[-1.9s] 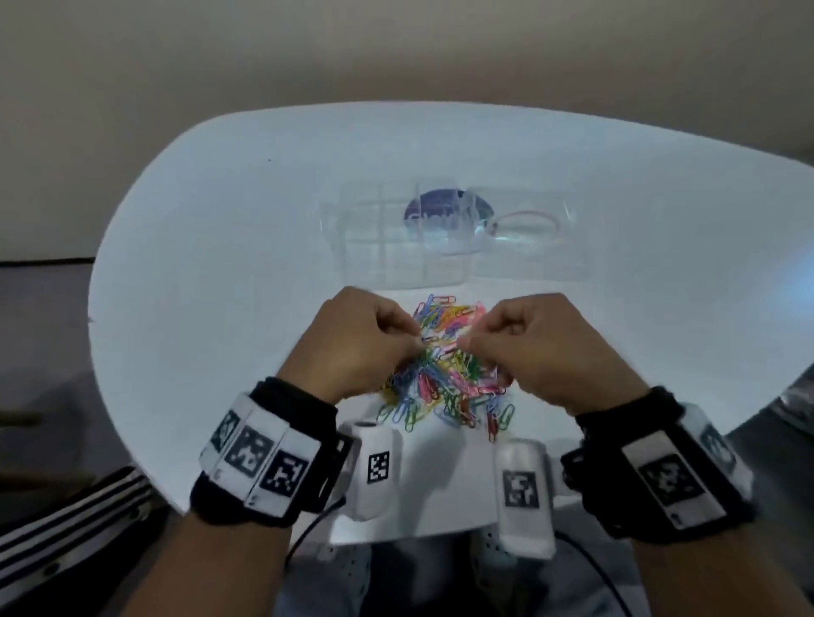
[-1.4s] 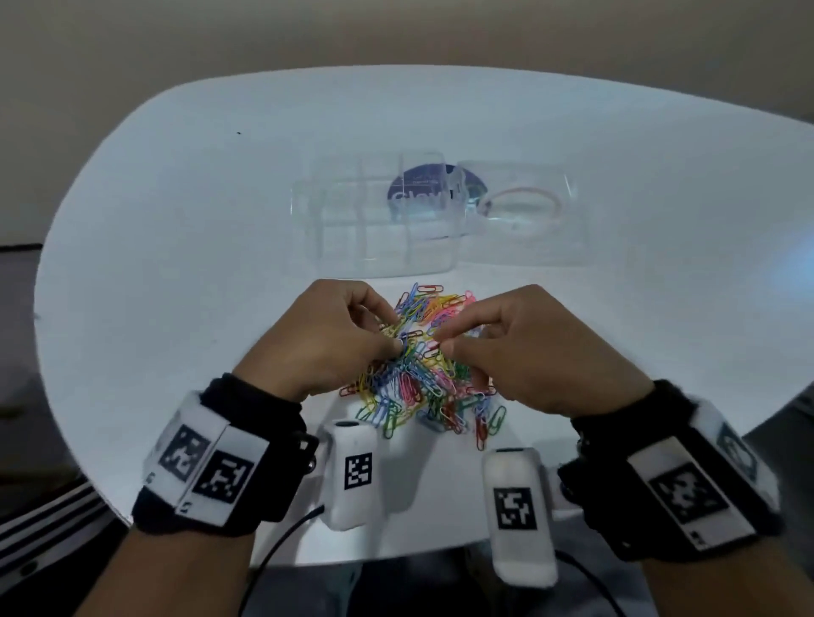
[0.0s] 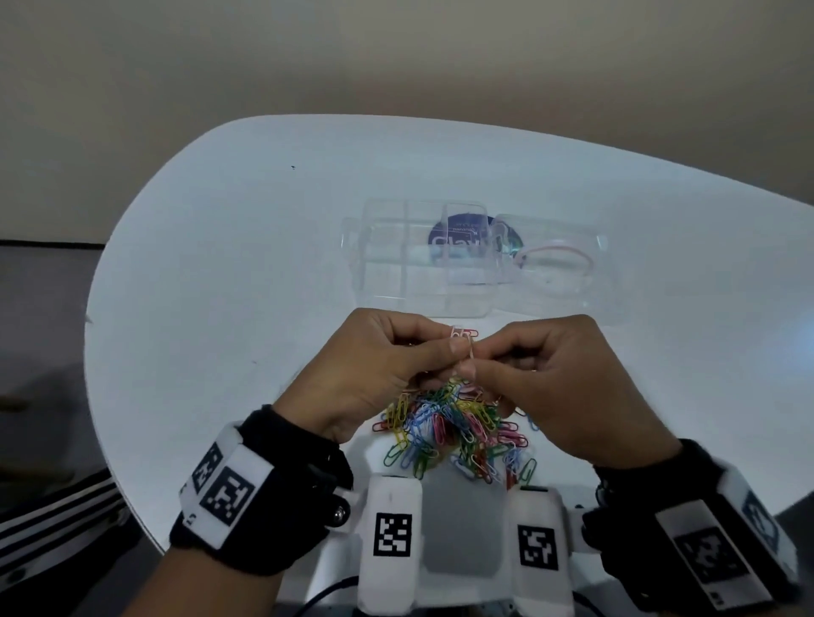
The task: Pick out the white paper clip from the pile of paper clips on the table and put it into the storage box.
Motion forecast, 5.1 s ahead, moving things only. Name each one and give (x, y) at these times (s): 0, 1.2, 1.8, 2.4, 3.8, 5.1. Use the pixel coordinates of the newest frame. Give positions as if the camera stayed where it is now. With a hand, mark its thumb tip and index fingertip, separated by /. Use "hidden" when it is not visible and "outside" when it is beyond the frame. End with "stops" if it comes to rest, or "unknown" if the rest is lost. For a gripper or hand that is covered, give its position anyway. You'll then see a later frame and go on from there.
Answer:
bunch of white paper clips: (458, 341) hidden (435, 365) hidden hidden hidden
left hand: (468, 347)/(467, 346) (472, 446)/(482, 430) (454, 334)/(451, 345) (473, 316)/(441, 353) (464, 380)/(441, 408) (473, 426)/(477, 437)
right hand: (463, 367)/(467, 367) (511, 378)/(493, 359) (499, 370)/(486, 363) (510, 423)/(510, 432) (508, 384)/(498, 378) (503, 414)/(502, 424)

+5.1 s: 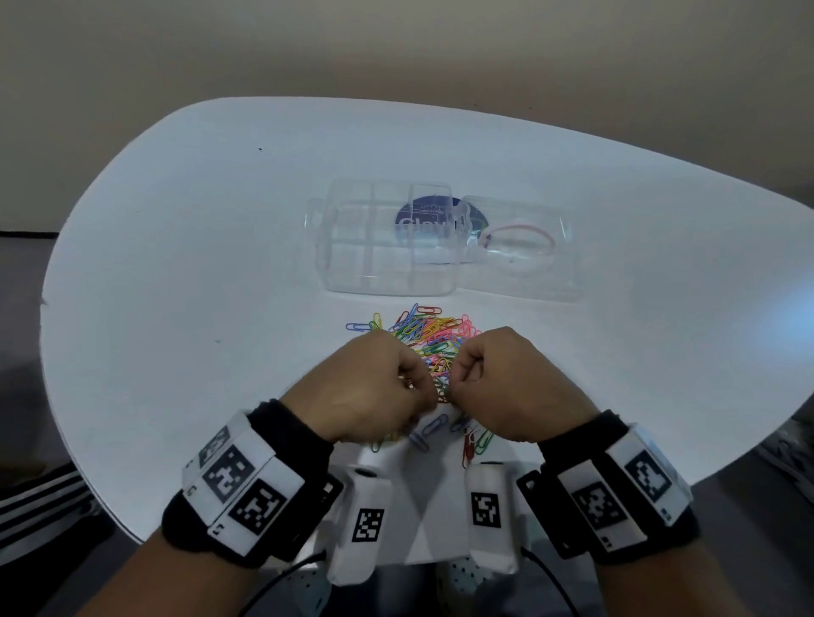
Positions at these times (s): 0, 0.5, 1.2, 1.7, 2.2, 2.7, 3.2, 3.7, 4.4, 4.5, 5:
clear plastic storage box with open lid: (449, 240) (449, 240) (449, 240) (449, 240) (449, 240) (449, 240) (449, 240) (449, 240) (469, 258) (471, 261) (471, 272)
bunch of white paper clips: hidden (403, 334) (385, 351) (385, 347) (384, 341) (404, 353) (417, 379) hidden hidden hidden (358, 217)
left hand: (432, 396)/(435, 406) (416, 316)/(405, 324) (413, 319)/(433, 322) (441, 328)/(438, 346) (397, 309)/(394, 322) (424, 323)/(429, 342) (444, 328)/(460, 367) (380, 238)/(352, 270) (339, 131)/(296, 151) (344, 132)/(302, 155) (363, 155)/(350, 164)
right hand: (462, 385)/(460, 394) (453, 361)/(464, 360) (457, 343)/(457, 349) (457, 326)/(452, 339) (490, 436)/(489, 425) (467, 414)/(478, 418) (461, 360)/(465, 364) (443, 296)/(441, 277) (446, 320)/(434, 330) (448, 331)/(436, 344) (451, 325)/(438, 336)

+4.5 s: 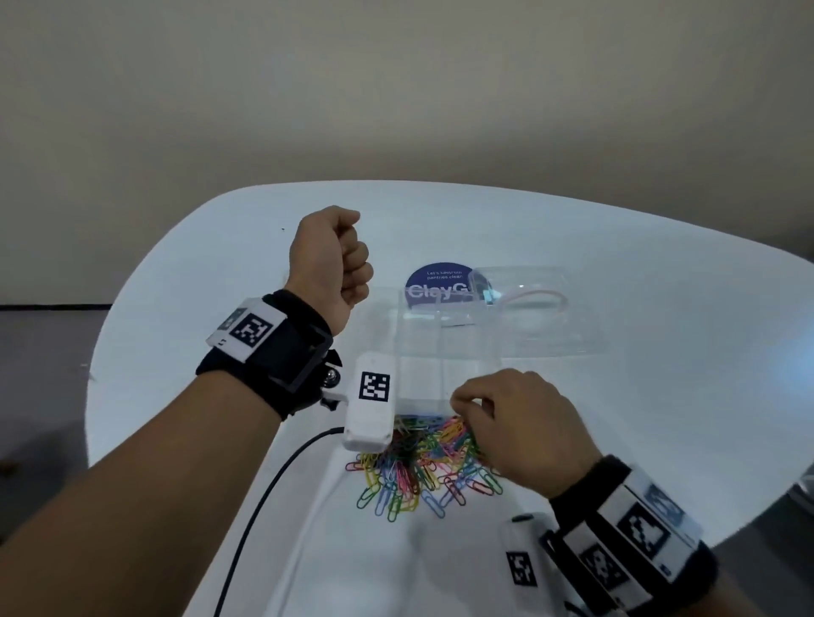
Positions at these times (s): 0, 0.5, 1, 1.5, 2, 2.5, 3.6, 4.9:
bunch of white paper clips: hidden (372, 294) (371, 300) (369, 306) stops
bunch of white paper clips: hidden hidden hidden hidden hidden (486, 395) hidden (416, 408)
left hand: (360, 225)/(324, 246) (375, 238)/(365, 248) (456, 405)/(445, 345) (441, 346)/(436, 324) (470, 370)/(470, 377) (474, 396)/(483, 402) (442, 389)/(453, 381) (467, 410)/(464, 417)
right hand: (459, 393)/(448, 406) (460, 388)/(450, 398) (524, 323)/(522, 314) (526, 378)/(528, 373) (508, 428)/(509, 433) (480, 414)/(495, 406) (503, 430)/(508, 435) (488, 411)/(495, 428)

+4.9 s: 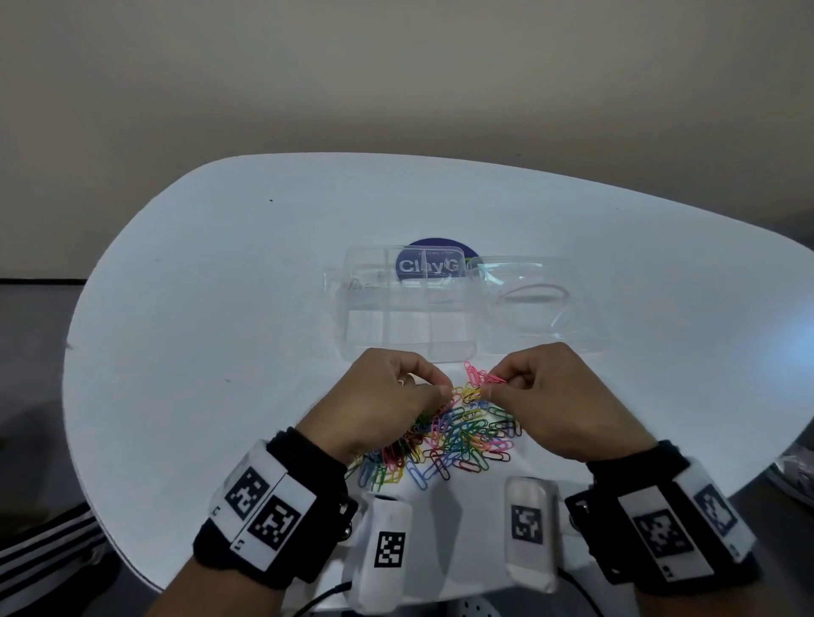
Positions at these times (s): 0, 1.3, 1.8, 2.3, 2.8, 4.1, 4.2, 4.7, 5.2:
bunch of white paper clips: (402, 380) (424, 380) hidden hidden hidden hidden hidden hidden hidden
left hand: (454, 384)/(451, 390) (435, 340)/(448, 387) (350, 338)/(362, 357) (397, 401)/(399, 390) (399, 389)/(384, 396) (392, 364)/(385, 376) (398, 361)/(385, 376) (402, 357)/(395, 378) (405, 340)/(363, 360)
right hand: (476, 385)/(482, 402) (446, 372)/(460, 390) (414, 395)/(420, 408) (413, 403)/(407, 396) (399, 377)/(399, 374) (425, 393)/(429, 405) (425, 386)/(430, 399) (415, 359)/(413, 366) (424, 393)/(418, 395)

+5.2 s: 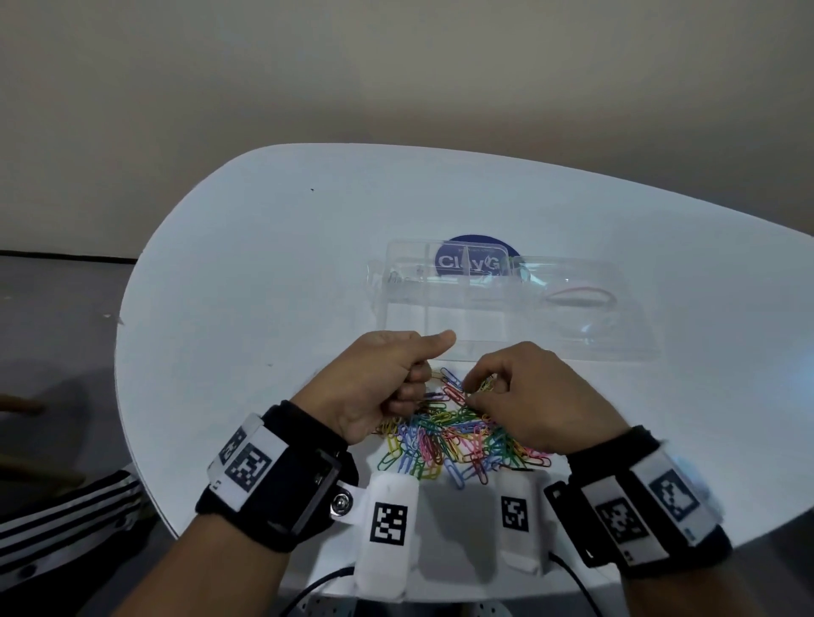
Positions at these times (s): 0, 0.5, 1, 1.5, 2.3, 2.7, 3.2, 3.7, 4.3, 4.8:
bunch of white paper clips: hidden hidden hidden (457, 351) (389, 325) (322, 343) (305, 336) (362, 379) hidden hidden
left hand: (452, 336)/(410, 353) (422, 368)/(420, 373) (418, 389)/(414, 386) (449, 361)/(442, 369) (397, 319)/(382, 332) (334, 319)/(333, 326) (327, 296)/(317, 324) (384, 322)/(395, 353) (406, 351)/(399, 397) (414, 414)/(419, 409)
right hand: (464, 391)/(458, 392) (485, 407)/(479, 401) (473, 398)/(475, 403) (463, 359)/(462, 346) (474, 361)/(485, 361) (404, 374)/(411, 377) (370, 386)/(367, 382) (408, 334)/(408, 341) (419, 440)/(408, 440) (450, 417)/(453, 426)

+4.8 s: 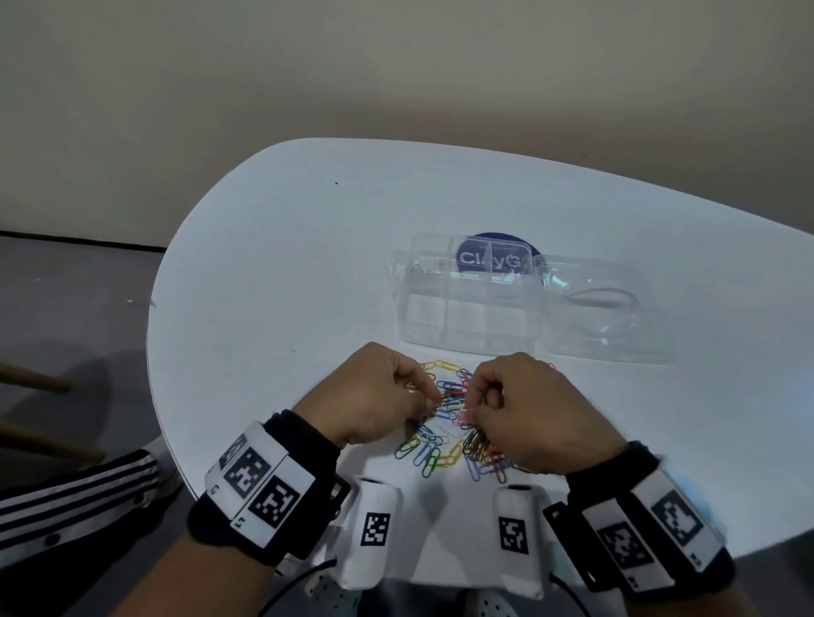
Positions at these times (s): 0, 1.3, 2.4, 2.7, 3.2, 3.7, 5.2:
bunch of white paper clips: hidden hidden hidden hidden hidden (402, 389) (442, 264)
left hand: (434, 405)/(439, 400) (452, 433)/(453, 431) (425, 312)/(396, 343) (400, 297)/(366, 333) (466, 463)/(434, 453) (464, 428)/(441, 427) (405, 179)/(435, 187)
right hand: (469, 409)/(472, 417) (481, 408)/(473, 411) (457, 355)/(459, 369) (463, 407)/(460, 411) (474, 398)/(475, 406) (483, 386)/(485, 399) (566, 302)/(564, 324)

